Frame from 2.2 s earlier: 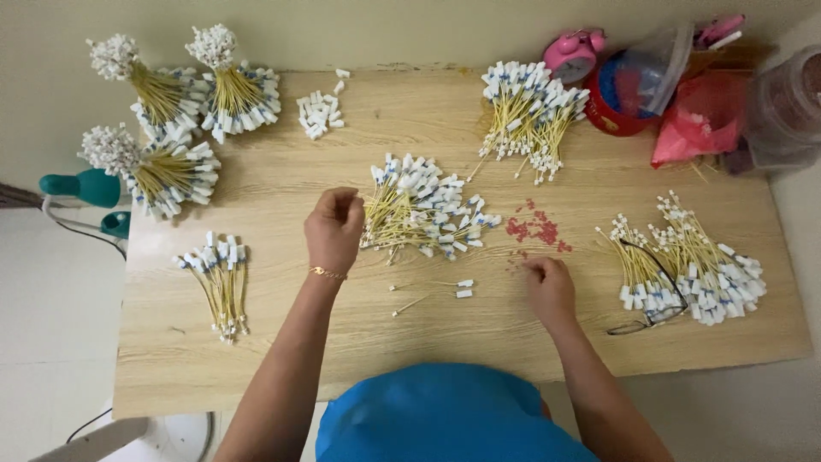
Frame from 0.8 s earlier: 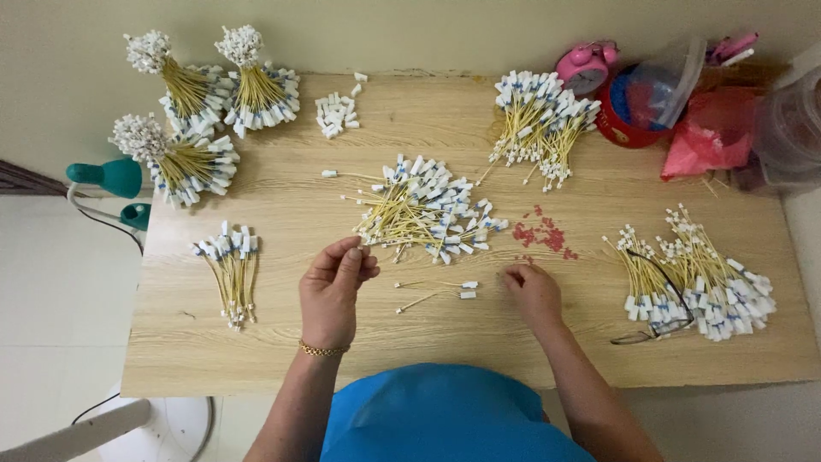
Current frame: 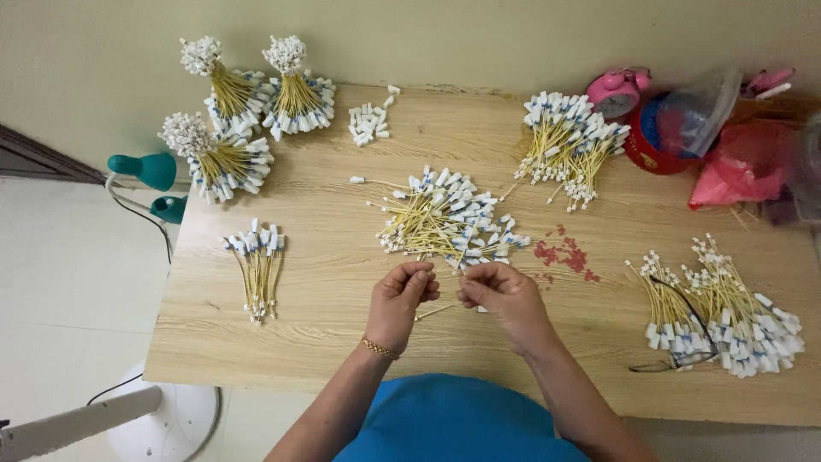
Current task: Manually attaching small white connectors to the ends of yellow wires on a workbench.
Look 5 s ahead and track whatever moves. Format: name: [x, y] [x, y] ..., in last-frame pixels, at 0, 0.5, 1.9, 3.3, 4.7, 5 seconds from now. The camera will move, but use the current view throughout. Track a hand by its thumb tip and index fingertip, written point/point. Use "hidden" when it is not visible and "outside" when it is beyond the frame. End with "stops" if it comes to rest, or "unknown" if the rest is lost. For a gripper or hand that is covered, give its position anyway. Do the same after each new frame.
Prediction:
yellow wire with white connector: [434, 269] [451, 283] [443, 307] [461, 314] stops
yellow wire with white connector: hidden hidden hidden [440, 258] [450, 273] [451, 278]
left hand: [424, 274]/[431, 269] [435, 281]/[433, 265] [432, 306]/[432, 292] [421, 259]/[424, 252] [441, 273]/[448, 272] [440, 271]/[451, 275]
right hand: [470, 284]/[468, 276] [455, 286]/[453, 277] [446, 312]/[442, 305] [481, 279]/[480, 271] [459, 277]/[460, 273] [457, 280]/[457, 272]

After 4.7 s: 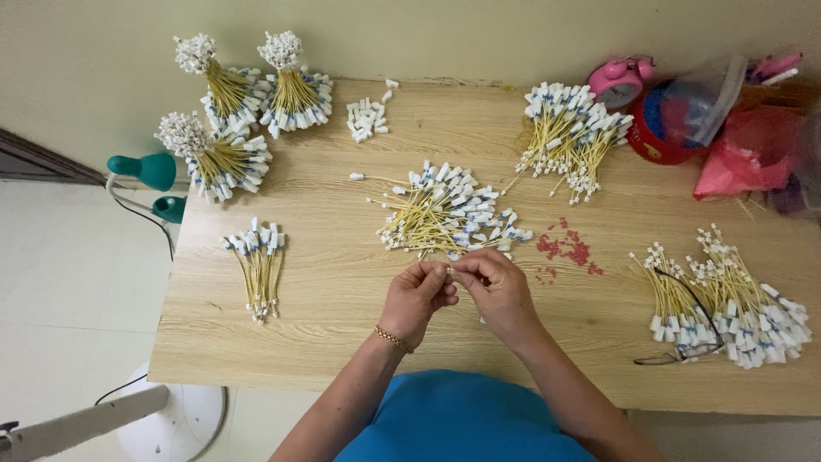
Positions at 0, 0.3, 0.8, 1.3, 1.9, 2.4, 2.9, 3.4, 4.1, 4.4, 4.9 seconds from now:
yellow wire with white connector: [449, 269] [450, 274] [450, 274] [448, 287] [464, 304] [464, 304] [464, 304] [464, 304] [464, 304] hidden hidden
yellow wire with white connector: hidden hidden hidden hidden hidden hidden hidden [464, 173] [432, 246] [446, 257] [454, 266]
left hand: [439, 270]/[446, 269] [437, 269]/[449, 272] [440, 270]/[448, 277] [439, 278]/[446, 285] [428, 216]/[432, 209] [443, 210]/[433, 198] [469, 188]/[466, 173] [462, 170]/[457, 171] [420, 243]/[423, 240] [432, 255]/[437, 258] [440, 267]/[445, 257]
right hand: [456, 275]/[457, 271] [454, 278]/[454, 269] [454, 278]/[457, 273] [452, 286]/[449, 281] [529, 283]/[526, 275] [572, 298]/[574, 293] [570, 302]/[571, 295] [559, 292]/[562, 288] [524, 272]/[524, 272] [485, 274]/[481, 268] [476, 275]/[472, 269]

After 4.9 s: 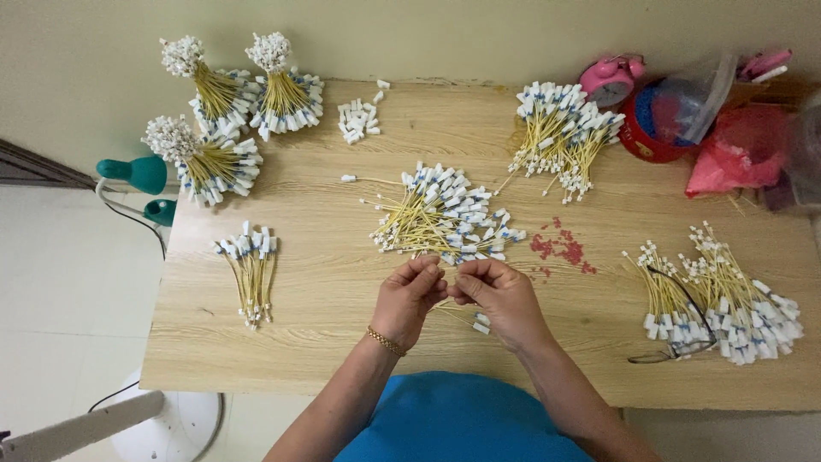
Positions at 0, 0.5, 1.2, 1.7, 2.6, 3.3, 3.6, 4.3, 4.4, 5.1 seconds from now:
yellow wire with white connector: [444, 268] [445, 267] [447, 277] [441, 288] hidden hidden hidden hidden hidden hidden
yellow wire with white connector: hidden hidden hidden hidden hidden [426, 208] [415, 253] [427, 261] [438, 263] [442, 268]
left hand: [430, 269]/[435, 260] [432, 269]/[432, 255] [438, 276]/[439, 253] [432, 288]/[432, 265] [423, 215]/[429, 209] [427, 207]/[424, 202] [407, 251]/[411, 253] [407, 260]/[413, 251] [414, 262]/[419, 254] [427, 272]/[434, 262]
right hand: [466, 277]/[462, 271] [454, 276]/[453, 268] [449, 283]/[451, 278] [447, 294]/[443, 288] [534, 284]/[536, 277] [550, 282]/[555, 282] [553, 279]/[557, 276] [528, 264]/[535, 262] [514, 257]/[521, 256] [460, 273]/[450, 271]

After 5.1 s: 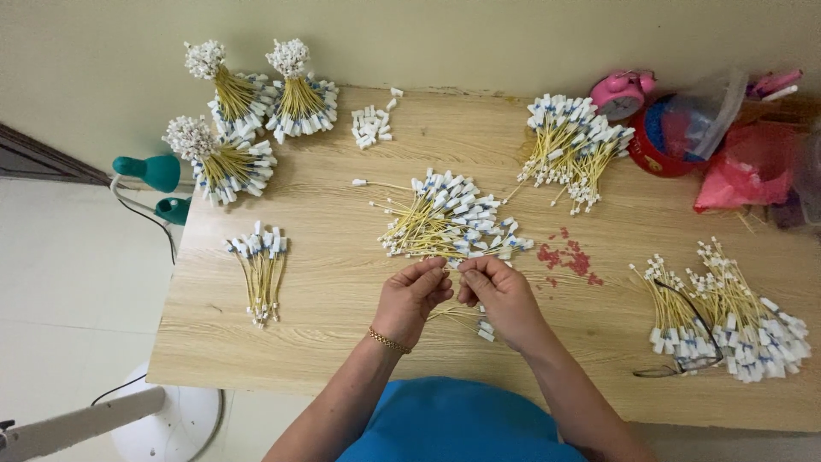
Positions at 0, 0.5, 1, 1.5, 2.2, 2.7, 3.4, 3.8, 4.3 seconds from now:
yellow wire with white connector: [450, 268] [452, 271] [454, 274] [459, 283] [439, 295] hidden hidden hidden hidden
yellow wire with white connector: [384, 185] [384, 185] [384, 185] [384, 185] [384, 185] [384, 185] [400, 177] [375, 185] [452, 247]
left hand: [436, 271]/[443, 262] [439, 272]/[437, 256] [442, 276]/[440, 257] [448, 282]/[448, 262] [437, 296]/[440, 280] [436, 197]/[440, 188] [399, 184]/[397, 184] [375, 171]/[365, 172] [435, 238]/[441, 231]
right hand: [469, 273]/[458, 271] [465, 276]/[461, 267] [458, 277]/[458, 270] [459, 288]/[459, 282] [443, 298]/[442, 296] [561, 302]/[569, 297] [562, 295]/[566, 299] [534, 272]/[527, 275] [489, 261]/[483, 252]

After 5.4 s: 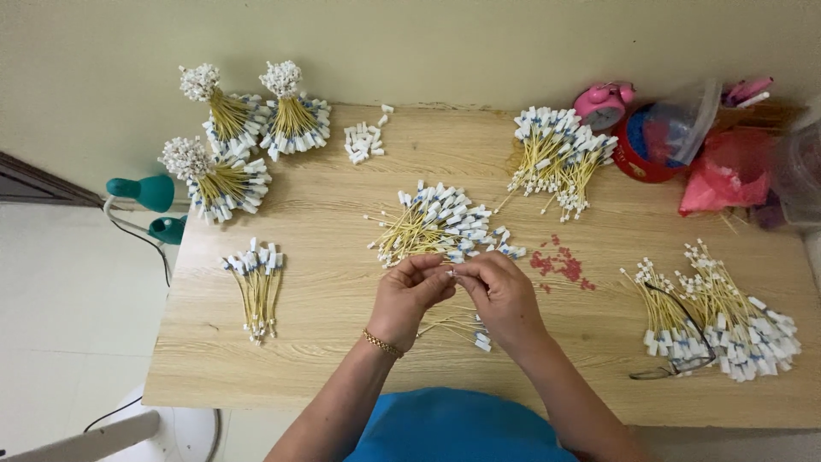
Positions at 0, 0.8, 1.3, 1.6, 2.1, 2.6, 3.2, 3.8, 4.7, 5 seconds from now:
yellow wire with white connector: [453, 272] [451, 286] [450, 293] [446, 301] [434, 306] hidden hidden hidden hidden hidden
yellow wire with white connector: hidden hidden hidden hidden hidden [373, 243] [380, 221] [401, 267] [440, 283] [441, 293]
left hand: [442, 275]/[442, 260] [441, 284]/[437, 270] [442, 291]/[439, 281] [436, 294]/[434, 284] [427, 301]/[428, 288] [376, 249]/[376, 245] [374, 232]/[371, 225] [391, 271]/[396, 267] [425, 286]/[429, 280] [428, 289]/[431, 280]
right hand: [459, 278]/[459, 271] [453, 296]/[454, 288] [454, 299]/[454, 295] [451, 303]/[449, 297] [439, 310]/[436, 308] [536, 304]/[537, 296] [538, 298]/[541, 295] [539, 298]/[546, 293] [463, 294]/[453, 292] [458, 297]/[452, 293]

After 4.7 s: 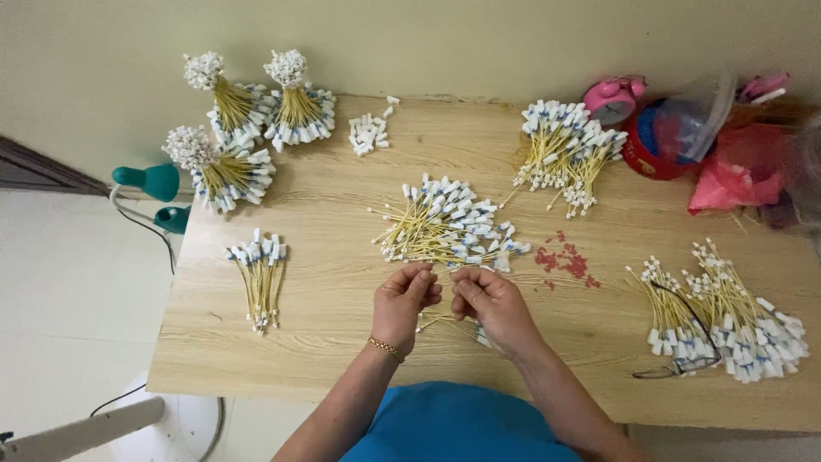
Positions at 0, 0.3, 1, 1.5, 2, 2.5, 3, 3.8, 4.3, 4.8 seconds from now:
yellow wire with white connector: [440, 271] [440, 281] [447, 276] [447, 277] [447, 281] [444, 284] [444, 283] [438, 298] hidden hidden
left hand: [424, 274]/[428, 268] [428, 277]/[431, 268] [436, 279]/[434, 264] [434, 278]/[433, 264] [439, 282]/[435, 265] [436, 282]/[435, 264] [433, 281]/[432, 262] [434, 298]/[435, 279] [378, 241]/[371, 229] [376, 233]/[371, 230]
right hand: [463, 282]/[453, 280] [457, 285]/[451, 281] [459, 284]/[455, 277] [456, 282]/[452, 275] [451, 280]/[454, 277] [447, 285]/[447, 282] [446, 286]/[446, 281] [442, 299]/[436, 294] [519, 288]/[522, 281] [539, 287]/[544, 287]

